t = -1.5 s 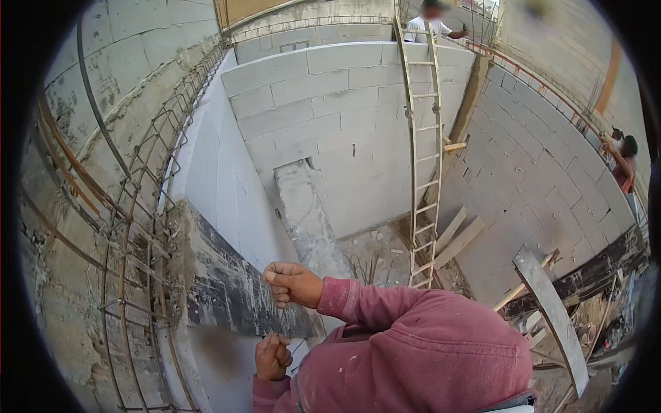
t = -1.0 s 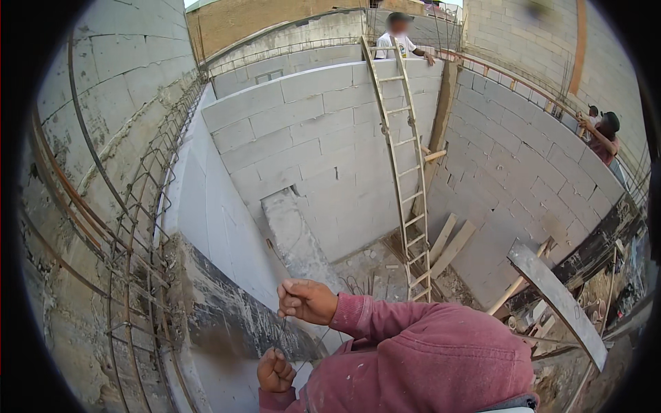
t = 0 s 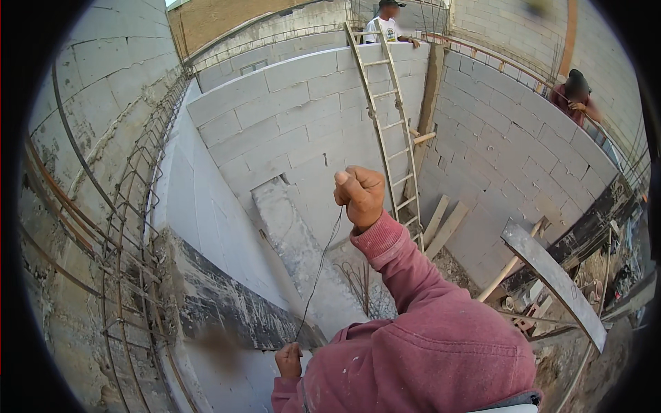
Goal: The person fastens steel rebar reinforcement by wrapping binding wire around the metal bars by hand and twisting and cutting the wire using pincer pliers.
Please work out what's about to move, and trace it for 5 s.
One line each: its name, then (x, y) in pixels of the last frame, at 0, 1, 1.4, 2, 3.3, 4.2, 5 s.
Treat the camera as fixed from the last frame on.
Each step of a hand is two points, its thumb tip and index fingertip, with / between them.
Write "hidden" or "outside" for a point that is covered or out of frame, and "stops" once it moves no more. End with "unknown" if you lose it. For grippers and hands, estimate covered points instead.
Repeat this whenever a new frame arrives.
thin binding wire: (318, 274) (270, 334) (285, 335) (278, 320) (294, 340) (298, 349) (261, 325)
left hand: (296, 344)/(300, 353) (287, 335)/(286, 320) (286, 338)/(297, 337) (234, 332)/(236, 325) (275, 341)/(282, 337) (270, 349)/(278, 344) (245, 332)/(247, 327)
right hand: (345, 167)/(359, 193) (267, 327)/(256, 319) (273, 327)/(267, 330) (299, 327)/(301, 326) (303, 341)/(305, 340) (309, 352)/(309, 351) (267, 318)/(269, 322)

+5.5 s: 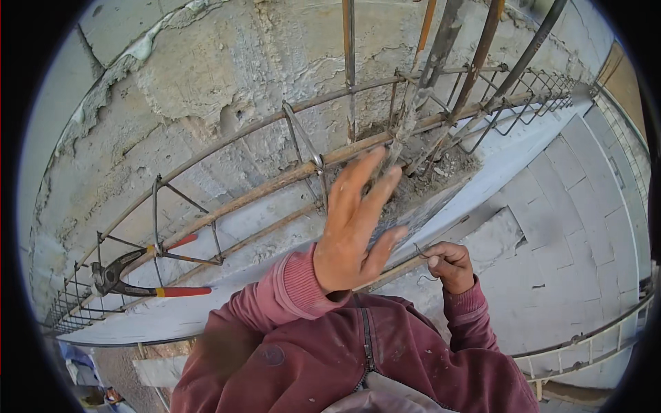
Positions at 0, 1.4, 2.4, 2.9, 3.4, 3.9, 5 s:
thin binding wire: (426, 263) (465, 239) (453, 220) (457, 217) (464, 226) (469, 215) (431, 232)
left hand: (395, 230)/(397, 177) (354, 190)/(356, 171) (357, 182)/(356, 173) (359, 187)/(362, 180) (368, 212)/(370, 186) (367, 225)/(373, 190) (386, 217)/(382, 182)
right hand: (427, 261)/(421, 258) (401, 194)/(400, 190) (393, 188)/(389, 182) (400, 196)/(395, 192) (396, 203)/(392, 195) (401, 196)/(397, 192) (245, 338)/(211, 290)

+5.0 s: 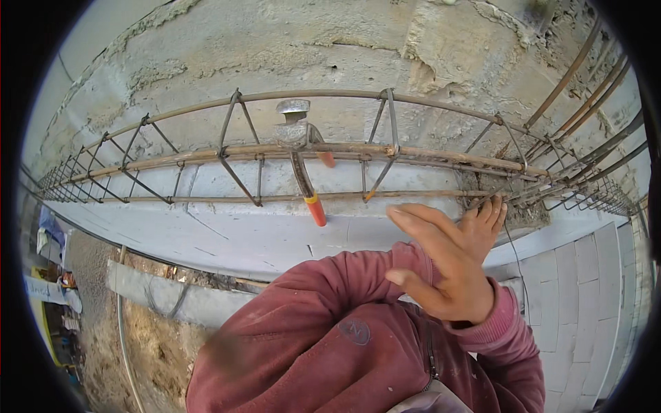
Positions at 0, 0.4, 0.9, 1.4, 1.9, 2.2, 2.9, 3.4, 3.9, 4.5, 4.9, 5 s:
thin binding wire: (515, 253) (526, 290) (514, 292) (507, 294) (502, 293) (508, 298) (523, 332) hidden hidden (527, 368) (522, 346) (521, 343)
pincer pliers with orange handles: (307, 165) (303, 116) (610, 293) (546, 247) (532, 239) (530, 235) (522, 256) (527, 248) (538, 244) (517, 256) stops
left hand: (487, 228)/(499, 201) (486, 234)/(503, 200) (494, 270)/(495, 258) (518, 256)/(520, 257) (516, 260)/(517, 260) (519, 258)/(518, 260) (531, 226)/(535, 233) (542, 241)/(539, 236) (533, 238)/(551, 233) (532, 223)/(527, 239) (534, 232)/(523, 247) (526, 225)/(521, 242)
right hand: (402, 273)/(406, 212) (305, 201)/(318, 189) (613, 309)/(595, 300) (550, 275)/(553, 257) (545, 278)/(541, 247) (544, 257)/(545, 248) (524, 295)/(539, 265) (547, 288)/(553, 262) (560, 295)/(556, 277) (513, 313)/(504, 307) (510, 315)/(524, 296) (506, 329)/(505, 309)

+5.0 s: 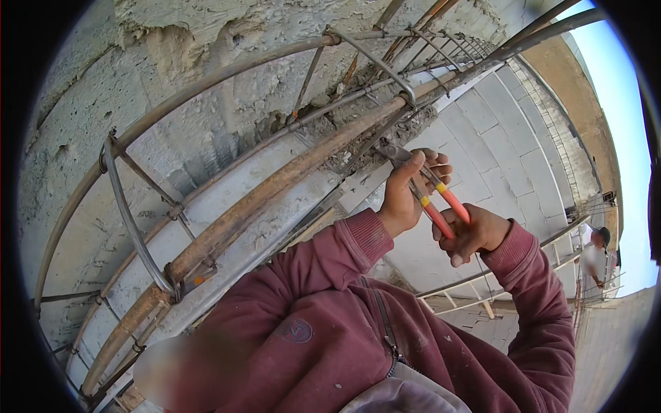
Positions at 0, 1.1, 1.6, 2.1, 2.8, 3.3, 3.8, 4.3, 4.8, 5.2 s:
thin binding wire: (483, 274) (493, 242) (478, 264) (461, 287) hidden hidden (339, 240) (302, 260) (369, 233) (410, 162)
pincer pliers with orange handles: (426, 188) (435, 176) (433, 181) (421, 186) (429, 210) (414, 226) hidden (321, 205) (286, 208) (286, 208)
left hand: (419, 145)/(421, 166) (435, 141)/(438, 155) (432, 149)/(433, 163) (435, 154)/(424, 185) (437, 212)/(433, 189) (379, 235)/(382, 231) (339, 255)/(349, 256) (315, 265)/(327, 262) (370, 213)/(374, 224) (413, 169)/(419, 184)
right hand: (458, 266)/(442, 242) (466, 244)/(468, 226) (457, 219)/(450, 207) (444, 265)/(453, 252) (412, 241)/(430, 232) (411, 248)/(412, 256) unknown

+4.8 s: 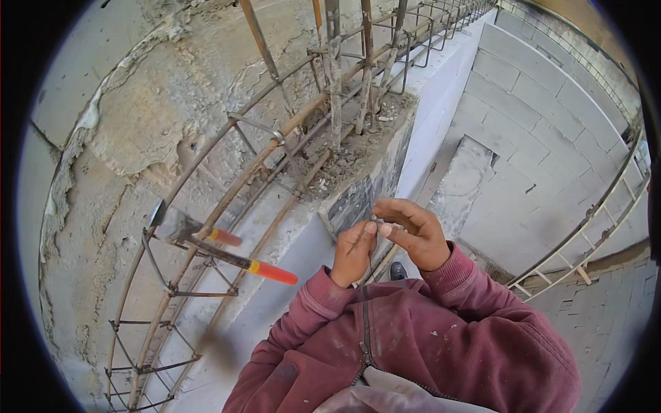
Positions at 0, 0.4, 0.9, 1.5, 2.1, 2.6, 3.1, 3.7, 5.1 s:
thin binding wire: (372, 243) (399, 160) (423, 154) (475, 85) (398, 124) (480, 128) (451, 120) (464, 120) (432, 118)
left hand: (371, 223)/(384, 231) (407, 166)/(420, 177) (413, 152)/(417, 145) (402, 185)/(399, 167) (383, 171)/(352, 137) (376, 158)/(338, 131) (359, 154)/(332, 126) (335, 130)/(333, 127) (345, 145)/(336, 117)
right hand: (385, 229)/(386, 197) (418, 164)/(414, 145) (437, 159)/(430, 154) (393, 100)/(388, 99) (413, 127)/(406, 123) (401, 123)/(395, 124) (373, 122)/(370, 126) (380, 120)/(368, 123) (373, 128)/(370, 125)

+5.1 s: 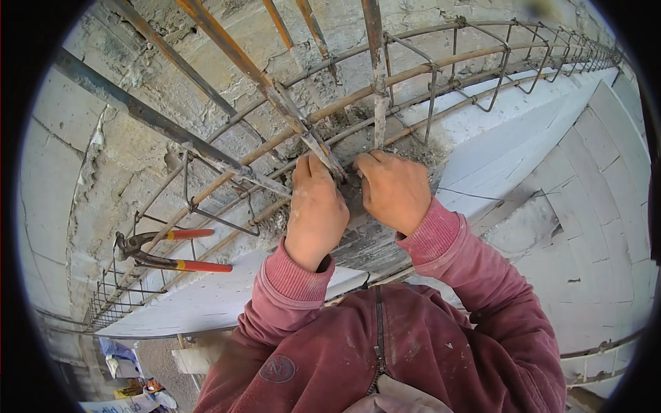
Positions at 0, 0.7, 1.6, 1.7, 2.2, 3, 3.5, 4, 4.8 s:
thin binding wire: (454, 191) (460, 209) (451, 239) (450, 221) (448, 249) (461, 253) (464, 259) (387, 189) (458, 193)
left hand: (328, 185)/(326, 151) (332, 192)/(324, 154) (340, 194)/(325, 164) (343, 193)/(332, 163) (340, 200)/(328, 163) (343, 194)/(348, 186) (339, 186)/(324, 153) (350, 186)/(340, 160) (348, 187)/(341, 163)
right hand: (372, 175)/(370, 170) (376, 181)/(372, 178) (382, 192)/(378, 188) (383, 183)/(378, 178) (378, 188)/(375, 183) (384, 184)/(380, 183) (383, 181)/(380, 181) (400, 191)/(398, 183) (387, 187)/(379, 184)

